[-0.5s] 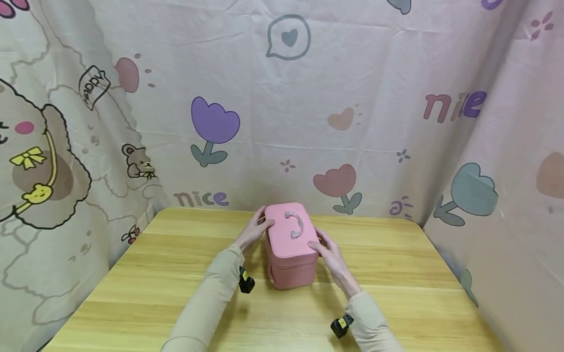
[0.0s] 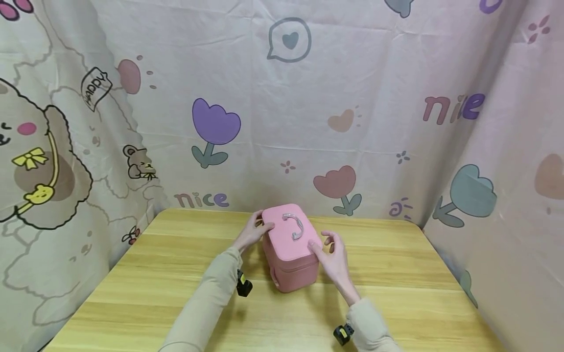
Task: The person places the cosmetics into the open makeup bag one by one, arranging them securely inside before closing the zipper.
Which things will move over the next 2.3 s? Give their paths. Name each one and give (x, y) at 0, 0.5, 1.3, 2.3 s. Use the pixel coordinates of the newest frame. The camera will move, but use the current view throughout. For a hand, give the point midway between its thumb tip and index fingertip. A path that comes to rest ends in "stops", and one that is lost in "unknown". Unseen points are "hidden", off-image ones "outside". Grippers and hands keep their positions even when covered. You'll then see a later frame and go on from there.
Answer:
left hand: (262, 218) (260, 220) (260, 225) (256, 229)

